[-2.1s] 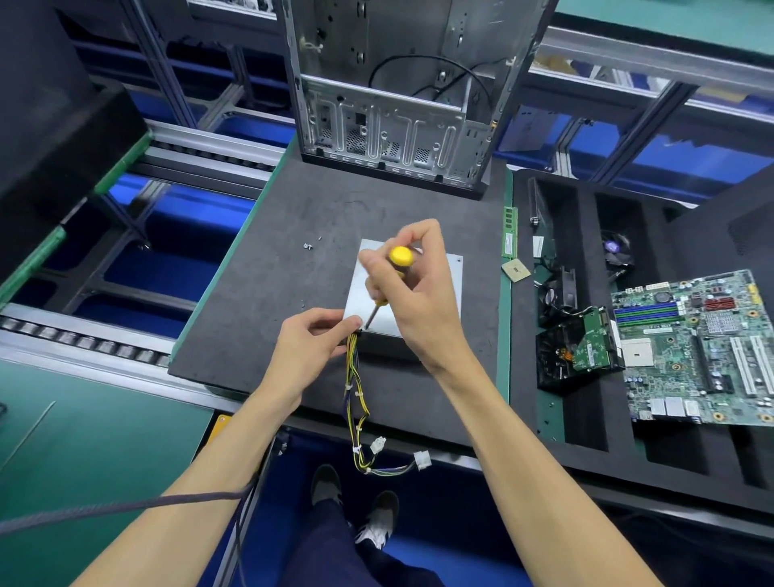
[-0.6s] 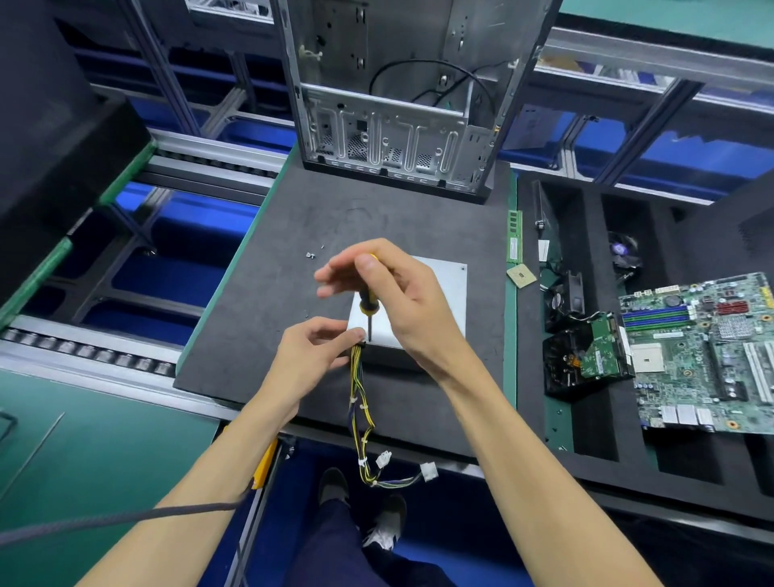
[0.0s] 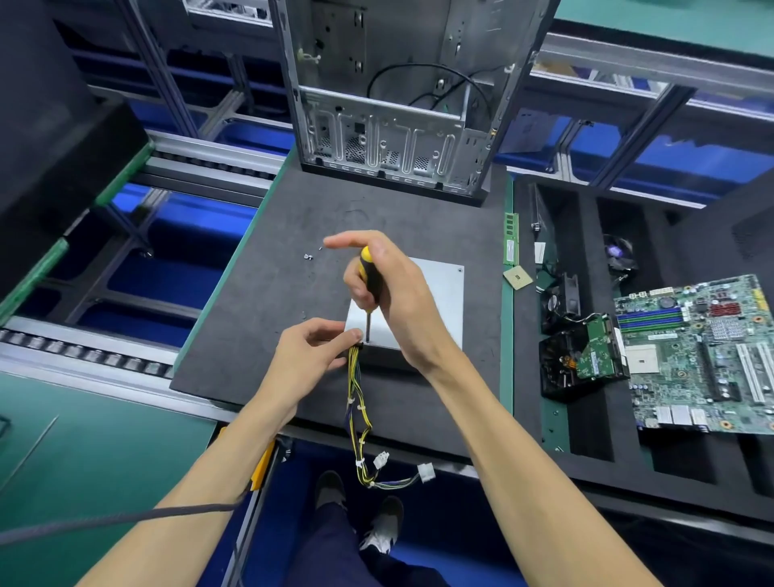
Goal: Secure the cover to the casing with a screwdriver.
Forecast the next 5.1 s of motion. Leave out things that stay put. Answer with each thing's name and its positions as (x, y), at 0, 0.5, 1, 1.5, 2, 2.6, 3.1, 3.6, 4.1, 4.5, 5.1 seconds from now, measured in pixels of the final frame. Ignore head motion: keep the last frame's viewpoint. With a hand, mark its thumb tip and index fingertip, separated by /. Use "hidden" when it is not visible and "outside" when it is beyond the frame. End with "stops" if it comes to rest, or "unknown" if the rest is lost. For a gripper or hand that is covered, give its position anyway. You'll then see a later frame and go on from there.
yellow and black screwdriver: (369, 288) (370, 301) (374, 300) (377, 298) (383, 297) (382, 300) (403, 285) (405, 284) (400, 242) (390, 224) (440, 217)
small cover screw: (321, 248) (321, 248) (321, 248) (321, 248) (321, 248) (321, 248) (321, 248) (321, 248) (321, 248) (318, 243) (373, 224)
left hand: (358, 332)/(353, 328) (357, 332)/(353, 328) (357, 330)/(353, 328) (358, 329)/(353, 328) (358, 330)/(353, 328) (358, 330)/(353, 329) (358, 330)/(353, 329) (358, 332)/(352, 330) (306, 268)/(309, 265) (318, 246)/(316, 246) (369, 228)/(372, 223)
right hand: (369, 244)/(333, 248) (353, 271)/(366, 266) (372, 266)/(350, 262) (381, 262)/(352, 248) (393, 261)/(360, 248) (366, 276)/(391, 265) (412, 244)/(393, 241) (429, 232)/(425, 239) (441, 202)/(425, 206) (427, 191)/(417, 198) (485, 191)/(473, 194)

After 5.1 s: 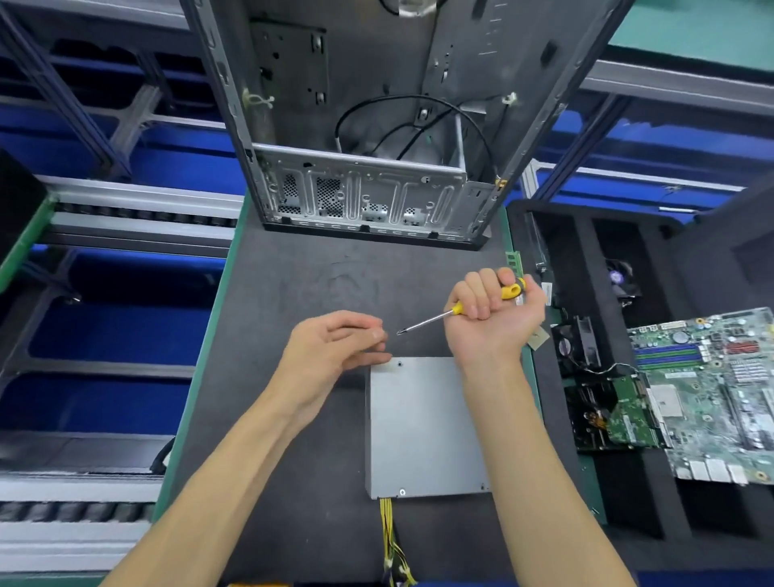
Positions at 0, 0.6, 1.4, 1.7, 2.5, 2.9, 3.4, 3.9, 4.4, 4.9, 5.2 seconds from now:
yellow and black screwdriver: (461, 307) (537, 342) (552, 346) (584, 332) (562, 328) (548, 324) (539, 330) stops
small cover screw: (383, 332) (468, 361) (491, 363) (510, 363) (523, 371) (530, 375) (533, 380) (529, 383) stops
left hand: (378, 335)/(382, 330) (461, 368)/(466, 362) (488, 371)/(497, 359) (483, 385)/(472, 334) (480, 396)/(470, 352) (478, 398)/(466, 356) (478, 395)/(465, 357) (478, 392)/(467, 357) (480, 393)/(468, 356) (474, 387)/(469, 356) (468, 382)/(467, 357)
right hand: (512, 271)/(504, 286) (598, 315)/(592, 333) (610, 320)/(609, 339) (648, 289)/(627, 316) (585, 282)/(558, 313) (565, 274)/(527, 281) (556, 298)/(519, 286) (525, 298)/(528, 295) (522, 302)/(529, 297) (545, 295)/(516, 280) (545, 293)/(514, 285)

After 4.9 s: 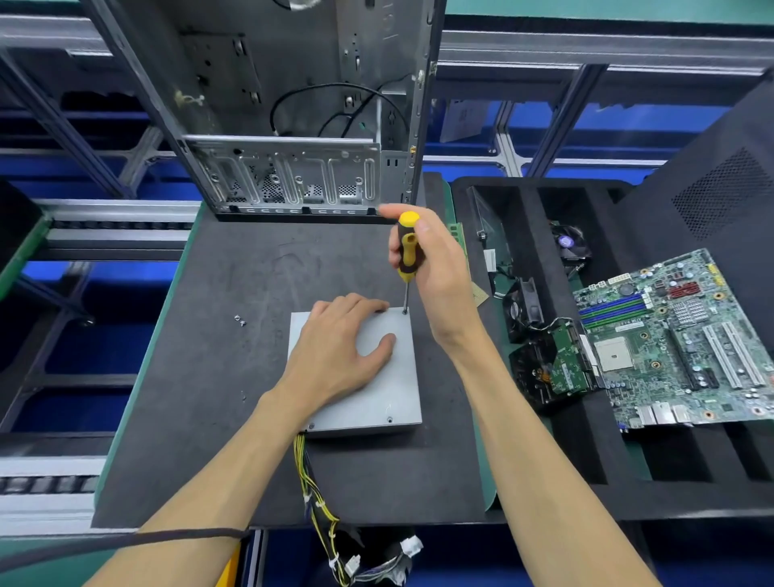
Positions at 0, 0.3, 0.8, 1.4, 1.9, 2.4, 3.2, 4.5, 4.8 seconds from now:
yellow and black screwdriver: (408, 259) (410, 260) (405, 261) (404, 262) (407, 263) (411, 264) (417, 264) (333, 241) (298, 248)
left hand: (388, 334)/(385, 307) (382, 329)/(384, 308) (381, 335)/(378, 294) (382, 333)/(380, 311) (382, 334)/(380, 311) (381, 334)/(381, 311) (381, 332)/(380, 310) (213, 322)/(229, 299) (225, 337)/(227, 326)
right hand: (411, 224)/(385, 214) (413, 223)/(385, 219) (401, 229)/(394, 223) (405, 230)/(383, 215) (398, 233)/(403, 225) (405, 233)/(399, 223) (432, 233)/(401, 225) (361, 213)/(361, 205) (325, 219)/(323, 212)

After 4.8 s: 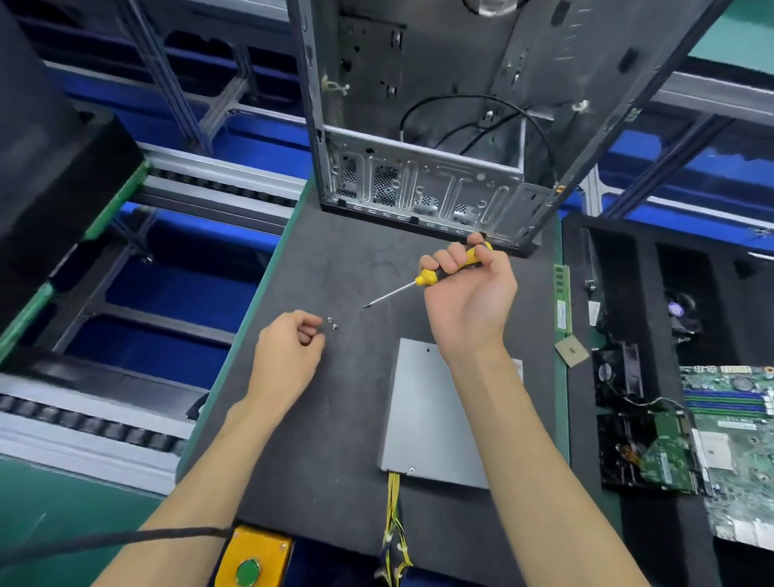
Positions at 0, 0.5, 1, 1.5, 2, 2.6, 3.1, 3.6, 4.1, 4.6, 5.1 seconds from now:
yellow and black screwdriver: (429, 276) (430, 270) (441, 273) (604, 337) outside outside outside outside (671, 390) (588, 356) (574, 322)
small dark screw: hidden hidden hidden hidden hidden hidden hidden (719, 482) (583, 394) (509, 362) (478, 340)
left hand: (317, 337)/(322, 327) (331, 323)/(332, 321) (317, 323)/(330, 318) (489, 323)/(496, 323) (643, 490)/(666, 499) (603, 517)/(619, 523) (620, 515)/(630, 519) (726, 489)/(732, 492) (576, 399)/(588, 398) (500, 369)/(515, 368) (406, 324)/(402, 297)
right hand: (464, 252)/(469, 247) (463, 247)/(466, 241) (476, 254)/(479, 246) (677, 293)/(659, 302) outside outside outside outside (769, 375)/(760, 392) (671, 339)/(657, 353) (678, 285)/(647, 303)

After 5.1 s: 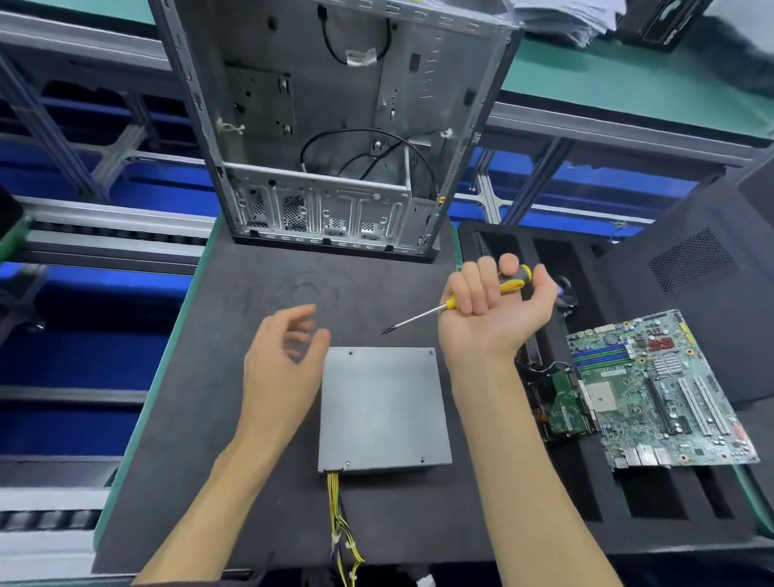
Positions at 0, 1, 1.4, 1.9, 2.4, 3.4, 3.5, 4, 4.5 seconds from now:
yellow and black screwdriver: (457, 301) (365, 306) (349, 309) (356, 309) (345, 306) (359, 313) (360, 309) (360, 303) (365, 308)
small dark screw: (386, 332) (350, 353) stops
left hand: (323, 330)/(316, 307) (337, 376)/(327, 350) stops
right hand: (523, 260)/(501, 275) (376, 264)/(361, 292) (348, 257)/(341, 272) (346, 274)/(343, 270) (346, 276)/(316, 264) (338, 284)/(358, 275) (344, 281)/(341, 274) (365, 268)/(342, 273) (374, 278)/(353, 285)

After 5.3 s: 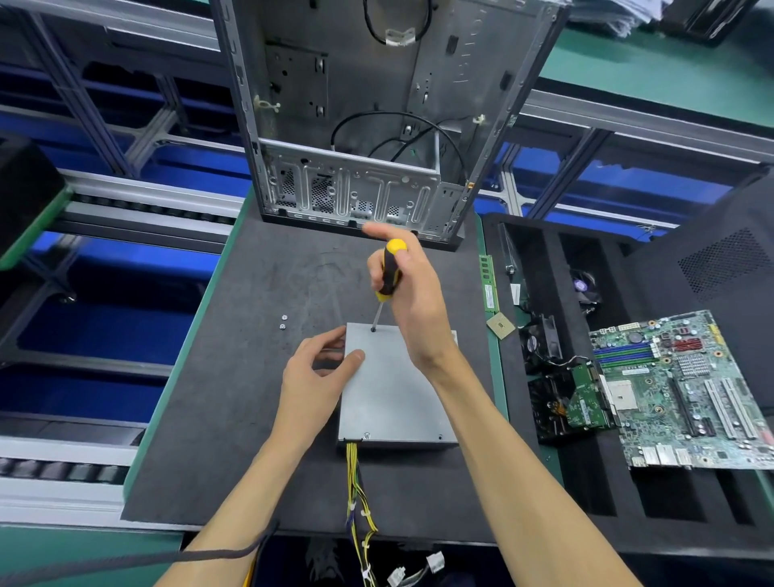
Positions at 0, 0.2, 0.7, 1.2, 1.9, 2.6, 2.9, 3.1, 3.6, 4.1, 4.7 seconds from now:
yellow and black screwdriver: (387, 281) (390, 284) (385, 281) (388, 285) (457, 274) (715, 451) (710, 469) (706, 459) (690, 444) (670, 435) (671, 431)
left hand: (356, 350)/(345, 327) (356, 350)/(348, 327) (357, 351)/(349, 328) (357, 351)/(348, 327) (363, 345)/(347, 318) (566, 457)/(571, 455) (545, 467)/(548, 463) (540, 478)/(541, 474) (540, 469)/(542, 468) (549, 468)/(557, 475) (526, 415)/(529, 412)
right hand: (393, 249)/(370, 238) (381, 251)/(390, 243) (396, 246)/(368, 247) (381, 252)/(384, 247) (477, 224)/(479, 241) (772, 409)/(766, 423) (754, 426)/(751, 439) (742, 419)/(743, 433) (721, 405)/(722, 419) (705, 400)/(706, 411) (700, 394)/(701, 406)

